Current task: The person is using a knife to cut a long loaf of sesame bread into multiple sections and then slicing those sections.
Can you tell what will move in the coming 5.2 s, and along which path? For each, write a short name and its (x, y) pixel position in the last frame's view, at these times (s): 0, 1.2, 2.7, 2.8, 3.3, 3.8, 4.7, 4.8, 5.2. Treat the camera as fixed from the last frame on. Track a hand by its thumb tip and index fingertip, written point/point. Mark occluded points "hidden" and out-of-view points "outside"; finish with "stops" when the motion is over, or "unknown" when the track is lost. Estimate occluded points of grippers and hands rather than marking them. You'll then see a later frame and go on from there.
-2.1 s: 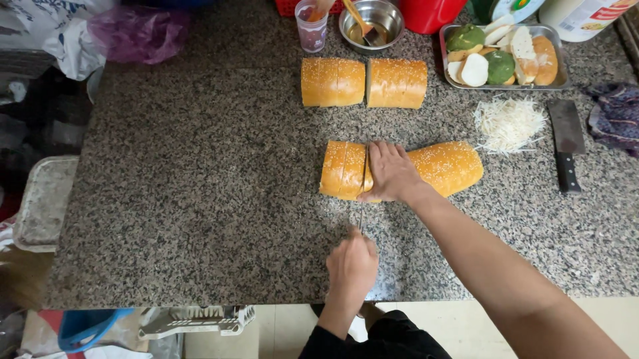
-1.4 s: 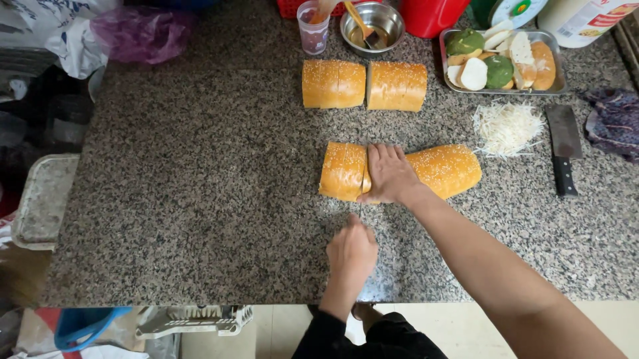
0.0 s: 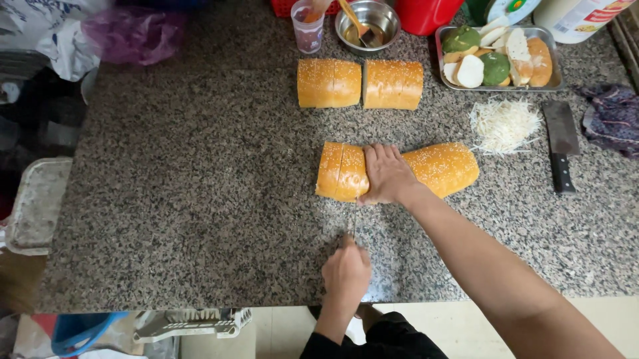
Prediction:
long serrated bread knife: (354, 216) (354, 221) (350, 227) (350, 250) (336, 278) (259, 208) (258, 180) stops
left hand: (361, 246)/(350, 243) (360, 256)/(344, 244) (355, 262)/(347, 261) (355, 287)/(342, 279) (346, 313)/(336, 313) (252, 254)/(237, 247) (380, 148)/(368, 136) (386, 155)/(372, 142) (378, 157)/(366, 142)
right hand: (359, 207)/(368, 145) (360, 206)/(368, 145) (361, 209)/(370, 138) (366, 210)/(375, 139) (371, 194)/(387, 159) (364, 192)/(356, 194) (373, 187)/(351, 192) (373, 188)/(355, 195) (374, 188)/(349, 189)

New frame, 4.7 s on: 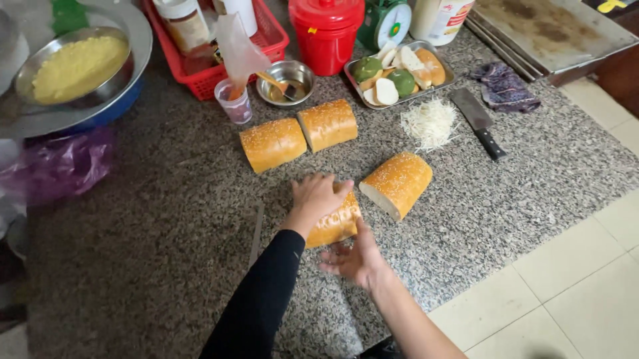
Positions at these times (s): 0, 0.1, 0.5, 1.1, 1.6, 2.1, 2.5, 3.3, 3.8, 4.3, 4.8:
long serrated bread knife: (257, 242) (257, 242) (257, 242) (257, 242) (257, 242) (257, 242) (257, 242) (257, 242) (257, 262) (301, 240) (347, 205)
sesame bread middle section: (329, 219) (335, 219) (331, 220) (228, 188) (227, 177) (223, 168) stops
sesame bread tapered end section: (396, 184) (396, 184) (396, 184) (396, 184) (396, 184) (396, 184) (396, 184) (389, 169) (365, 181) (356, 197) (356, 197)
left hand: (350, 181)/(332, 173) (357, 184)/(338, 177) (352, 190)/(334, 179) (226, 148)/(226, 152) (231, 139)/(232, 147) (243, 184)/(245, 165) (293, 225)/(278, 211) (325, 262)/(303, 253) (259, 305)/(243, 295) (313, 266)/(307, 270) (361, 231)/(347, 232)
right hand: (359, 217)/(340, 229) (360, 218)/(344, 229) (361, 217)/(337, 227) (251, 180)/(233, 200) (250, 174)/(241, 189) (253, 163)/(226, 181) (349, 139)/(334, 151) (395, 161)/(383, 174) (370, 179)/(358, 183) (380, 195)/(378, 202) (387, 242)/(401, 185)

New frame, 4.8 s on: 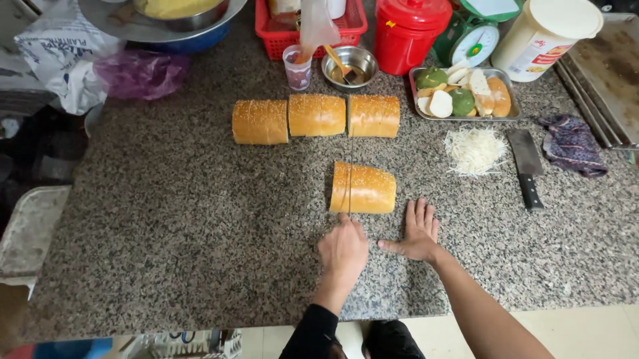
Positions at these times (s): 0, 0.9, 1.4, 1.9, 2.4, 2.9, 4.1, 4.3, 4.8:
long serrated bread knife: (349, 189) (367, 189) (368, 190) (348, 201) (349, 201) (349, 202) (346, 222) (346, 209) (346, 222)
left hand: (353, 219)/(341, 218) (372, 217)/(360, 216) (375, 220)/(363, 217) (354, 229)/(340, 223) (353, 232)/(340, 227) (355, 235)/(347, 234) (351, 251)/(346, 253) (353, 239)/(347, 241) (352, 252)/(343, 250)
right hand: (378, 246)/(414, 200) (378, 248)/(413, 200) (379, 248)/(412, 200) (350, 220)/(358, 156) (346, 223)/(354, 161) stops

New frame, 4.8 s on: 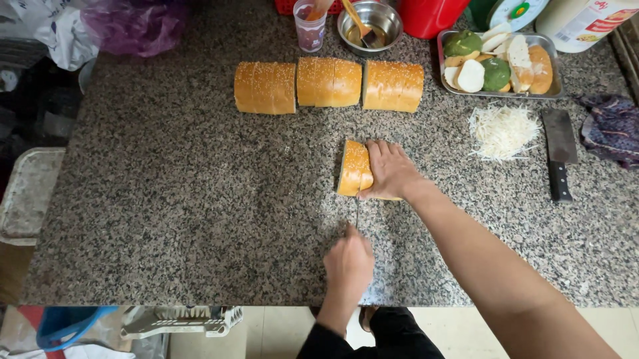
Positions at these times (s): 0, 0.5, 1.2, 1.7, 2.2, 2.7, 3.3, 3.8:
long serrated bread knife: (357, 204) (357, 213) (355, 197) (356, 211) (352, 222) (354, 218) (349, 238) (322, 278)
left hand: (363, 237)/(353, 234) (361, 245)/(353, 246) (367, 231)/(355, 230) (360, 241)/(351, 242) (356, 256)/(343, 247) (359, 253)/(348, 251) (354, 275)/(345, 277) (324, 310)/(316, 316)
right hand: (360, 201)/(370, 139) (362, 202)/(371, 140) (362, 203)/(370, 141) (362, 203)/(371, 140) (363, 203)/(371, 142) (364, 204)/(370, 142) (363, 202)/(369, 140) (375, 212)/(386, 138)

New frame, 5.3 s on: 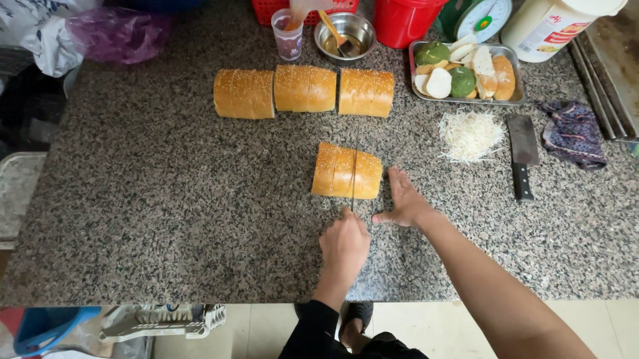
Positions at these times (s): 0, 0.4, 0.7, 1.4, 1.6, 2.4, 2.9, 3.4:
long serrated bread knife: (353, 185) (354, 185) (354, 187) (356, 189) (356, 189) (355, 206) (353, 207) (353, 197)
left hand: (357, 217)/(345, 215) (358, 216)/(346, 212) (356, 220)/(346, 218) (361, 219)/(352, 219) (360, 221)/(351, 220) (361, 234)/(354, 235) (357, 237)/(348, 238) (357, 227)/(352, 233)
right hand: (374, 223)/(393, 167) (374, 226)/(393, 166) (357, 209)/(376, 146) (351, 209)/(363, 145) (352, 208)/(363, 144) (352, 208)/(363, 147) (351, 207)/(361, 149) (356, 207)/(360, 148)

